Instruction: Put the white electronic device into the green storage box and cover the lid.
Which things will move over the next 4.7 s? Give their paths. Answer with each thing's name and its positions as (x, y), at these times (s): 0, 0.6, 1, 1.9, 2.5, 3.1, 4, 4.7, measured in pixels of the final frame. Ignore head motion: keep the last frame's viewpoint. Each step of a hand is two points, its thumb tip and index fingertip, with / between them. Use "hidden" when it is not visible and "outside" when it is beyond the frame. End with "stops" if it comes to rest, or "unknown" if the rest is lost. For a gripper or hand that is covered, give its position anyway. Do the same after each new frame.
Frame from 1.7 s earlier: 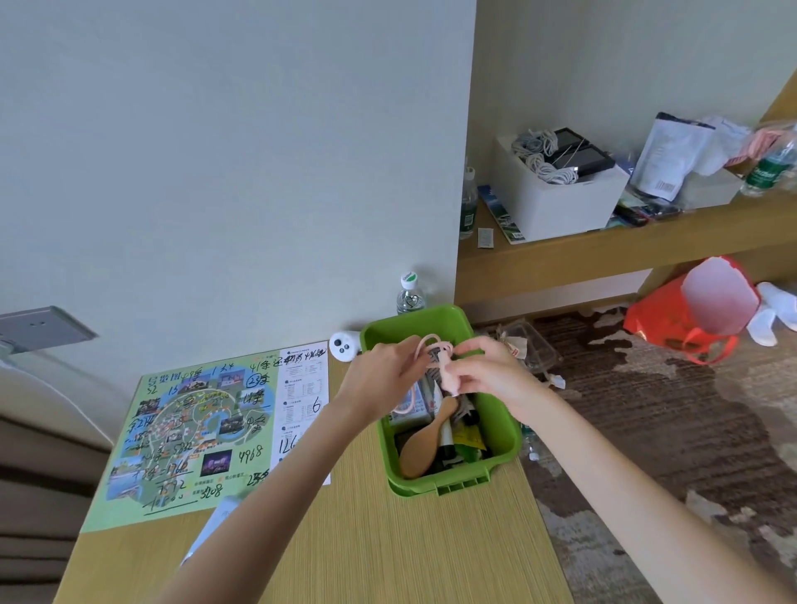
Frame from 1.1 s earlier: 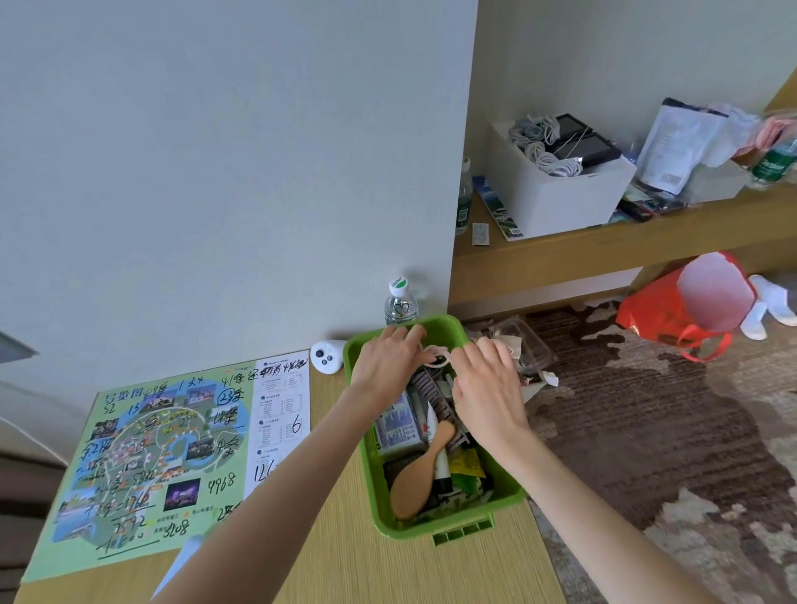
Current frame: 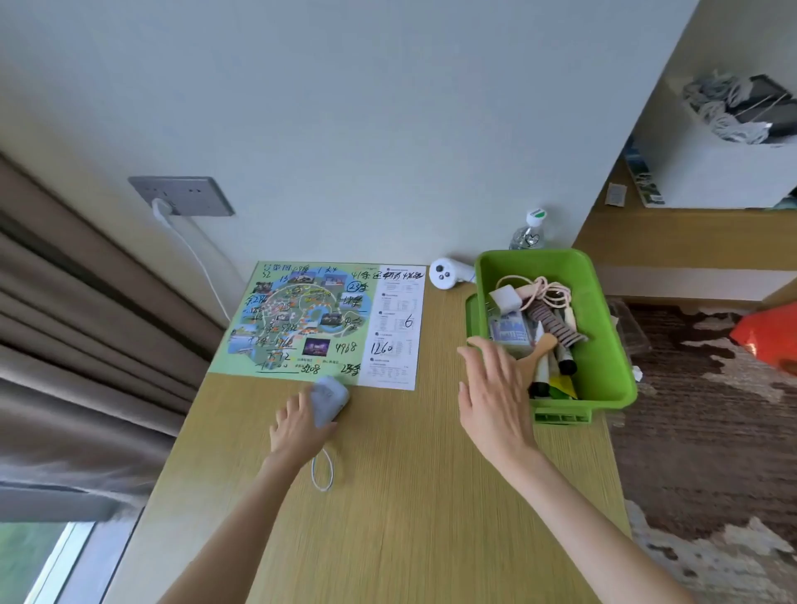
white electronic device with strap: (324, 403) (338, 366) (415, 319) (576, 345) (404, 386) stops
green storage box: (550, 331) (556, 334) (533, 347) (522, 343) (523, 346) (491, 320) (366, 408) (365, 410)
green box lid: (472, 318) (472, 318) (472, 318) (472, 318) (472, 318) (472, 318) (472, 318) (528, 377)
left hand: (336, 423)/(310, 389) (356, 388)/(319, 364) (428, 348)/(398, 307) (580, 359)/(579, 317) (466, 308)/(443, 284) (413, 286)/(407, 274) (282, 395)/(276, 386) (281, 397)/(273, 389)
right hand: (465, 387)/(464, 355) (506, 407)/(505, 390) (551, 435)/(541, 409) (628, 366)/(639, 345) (617, 352)/(635, 334) (591, 327)/(610, 308) (490, 369)/(484, 392) (499, 441)/(502, 426)

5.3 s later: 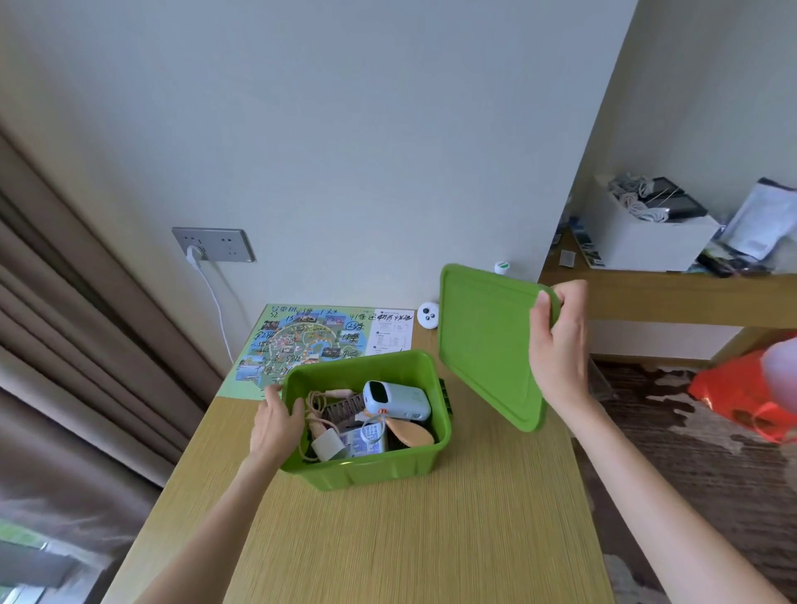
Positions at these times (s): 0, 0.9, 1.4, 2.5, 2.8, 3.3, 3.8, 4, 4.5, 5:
green storage box: (364, 418) (366, 434) (366, 434) (366, 434) (366, 434) (366, 434) (366, 434) (365, 434) (366, 432) (346, 418)
green box lid: (496, 344) (354, 389) (356, 397) (355, 399) (356, 405) (356, 402) (353, 409) (356, 410) (357, 407) (330, 392)
left hand: (299, 401)/(280, 391) (271, 374)/(272, 374) (280, 394)/(271, 408) (312, 387)/(302, 359) (331, 385)/(320, 355) (355, 390)/(347, 359) (312, 375)/(306, 351) (279, 397)/(267, 392) (277, 400)/(286, 419) (261, 372)/(263, 401)
right hand: (547, 294)/(549, 303) (433, 373)/(437, 351) (431, 364)/(433, 340) (410, 380)/(413, 349) (397, 386)/(402, 351) (381, 395)/(390, 358) (407, 382)/(420, 356) (425, 376)/(439, 368) (431, 381)/(439, 394) (423, 376)/(427, 400)

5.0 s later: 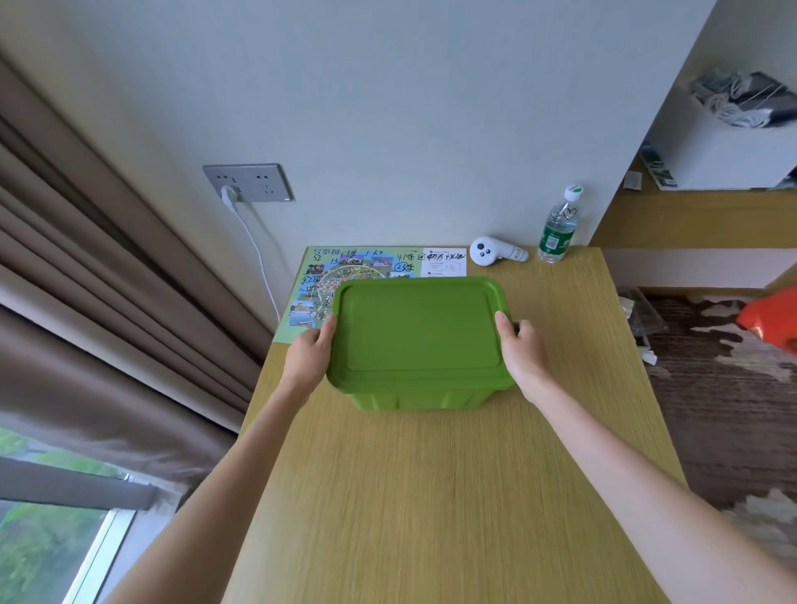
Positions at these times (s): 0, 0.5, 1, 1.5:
green storage box: (418, 359) (341, 281) (327, 249) (327, 249)
green box lid: (418, 333) (342, 256) (327, 234) (326, 232)
left hand: (329, 315)/(333, 345) (263, 235)/(262, 266) (267, 214)/(267, 239) (268, 218)/(272, 243)
right hand: (501, 313)/(503, 337) (426, 239)/(429, 265) (390, 221)/(391, 241) (385, 219)/(386, 237)

